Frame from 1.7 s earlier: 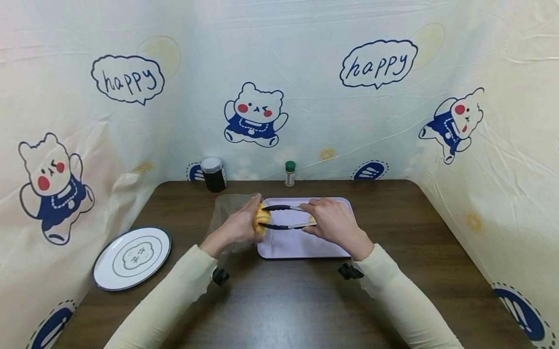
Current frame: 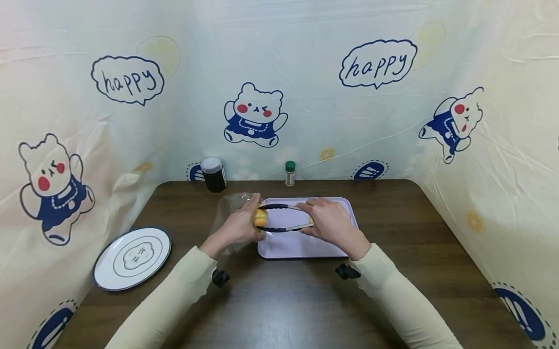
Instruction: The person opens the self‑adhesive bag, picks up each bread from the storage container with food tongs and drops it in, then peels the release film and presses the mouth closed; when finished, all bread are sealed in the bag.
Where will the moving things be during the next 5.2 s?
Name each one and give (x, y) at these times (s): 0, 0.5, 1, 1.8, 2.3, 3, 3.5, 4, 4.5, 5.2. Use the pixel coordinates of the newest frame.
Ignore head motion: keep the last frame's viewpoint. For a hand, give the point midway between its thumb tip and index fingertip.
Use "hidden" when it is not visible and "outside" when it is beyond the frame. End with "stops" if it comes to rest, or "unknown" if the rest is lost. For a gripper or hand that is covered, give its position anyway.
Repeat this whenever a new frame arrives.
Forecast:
left hand: (254, 214) (254, 216) (253, 216) (255, 217) (255, 215) (249, 221) (250, 216) (251, 213) (246, 217) (244, 220)

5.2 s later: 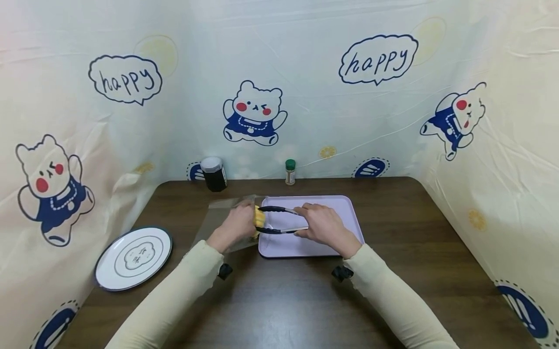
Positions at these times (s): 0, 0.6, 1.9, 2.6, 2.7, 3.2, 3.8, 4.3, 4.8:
black and steel food tongs: (288, 220) (288, 222) (287, 222) (289, 220) (291, 219) (310, 216) (343, 215) (357, 216) (357, 219)
right hand: (287, 223) (285, 224) (285, 224) (287, 222) (289, 222) (306, 219) (338, 215) (353, 217) (352, 221)

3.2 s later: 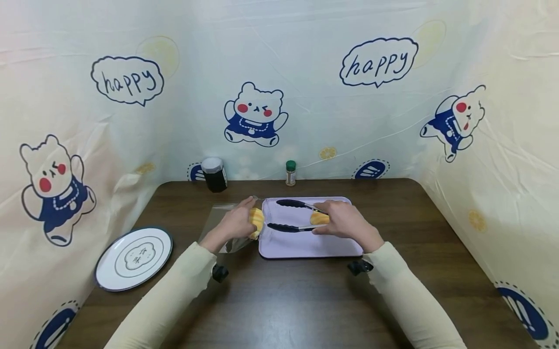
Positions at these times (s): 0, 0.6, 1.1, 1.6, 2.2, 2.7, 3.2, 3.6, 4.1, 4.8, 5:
black and steel food tongs: (310, 217) (343, 216) (357, 217) (357, 220) (342, 217) (313, 219) (305, 216) (310, 218) (314, 221) (314, 215) (317, 213)
small golden croissant bread: (320, 219) (320, 219) (320, 219) (321, 219) (302, 215) (274, 221) (269, 216) (274, 220) (280, 224) (280, 215) (284, 213)
right hand: (306, 220) (338, 216) (353, 218) (352, 222) (338, 219) (309, 221) (301, 218) (305, 219) (309, 221) (309, 217) (313, 215)

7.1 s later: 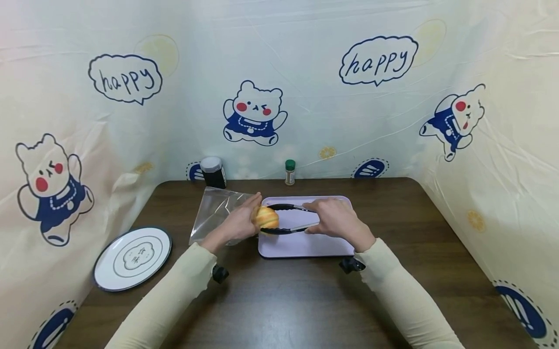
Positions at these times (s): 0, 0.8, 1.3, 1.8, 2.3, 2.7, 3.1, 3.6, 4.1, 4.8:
black and steel food tongs: (299, 218) (303, 215) (305, 215) (301, 217) (297, 219) (296, 216) (295, 217) (290, 213) (288, 216) (302, 213)
small golden croissant bread: (266, 219) (288, 216) stops
right hand: (297, 219) (299, 216) (302, 216) (297, 218) (293, 220) (293, 218) (291, 218) (288, 216) (285, 218) (299, 215)

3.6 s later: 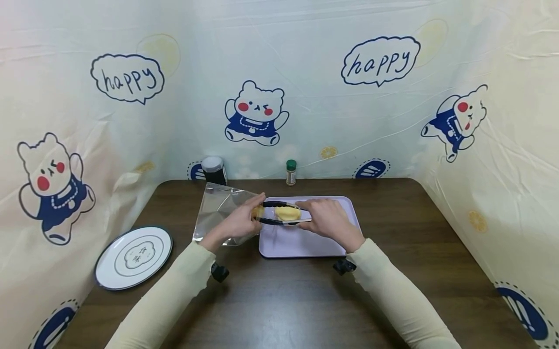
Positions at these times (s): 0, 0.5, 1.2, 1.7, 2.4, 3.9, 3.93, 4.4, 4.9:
black and steel food tongs: (292, 213) (289, 216) (304, 214) (325, 216) (326, 215) (305, 219) (305, 219) (304, 214) (303, 215)
clear self-adhesive plastic bag: (225, 211) (227, 213) (230, 221) (231, 221) (230, 220) (233, 217) (233, 217) (235, 216) (237, 220)
small golden croissant bread: (288, 214) (288, 214) (288, 214) (288, 214) (287, 209) (267, 217) (267, 217) (270, 212) (266, 212)
right hand: (289, 216) (286, 218) (300, 216) (320, 219) (324, 217) (302, 221) stops

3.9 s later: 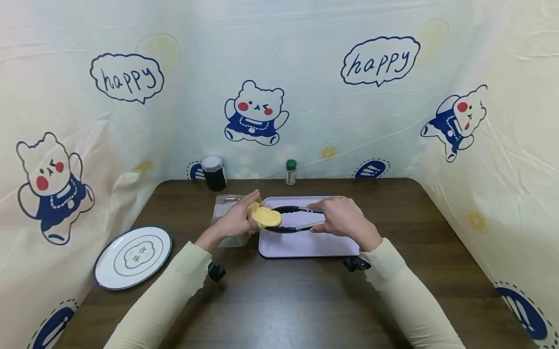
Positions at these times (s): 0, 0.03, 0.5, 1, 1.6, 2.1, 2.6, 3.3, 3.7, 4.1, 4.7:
black and steel food tongs: (305, 219) (305, 219) (304, 214) (303, 215) (318, 210) (350, 198) (376, 204) (380, 213) (381, 214) (382, 219) (382, 219)
clear self-adhesive plastic bag: (233, 217) (233, 217) (235, 216) (237, 220) (238, 220) (239, 221) (239, 221) (239, 221) (238, 221) (239, 221) (246, 213)
small golden croissant bread: (267, 217) (267, 217) (269, 211) (265, 212) (263, 213) (264, 214) (263, 215) (262, 215) (260, 214) (262, 208) (270, 197)
left hand: (249, 209) (249, 209) (252, 211) (249, 208) (246, 207) (246, 207) (246, 208) (244, 208) (243, 207) (244, 202) (251, 188)
right hand: (302, 220) (302, 220) (301, 217) (300, 218) (316, 213) (345, 201) (371, 206) (377, 222) (377, 224) (372, 205) (337, 201)

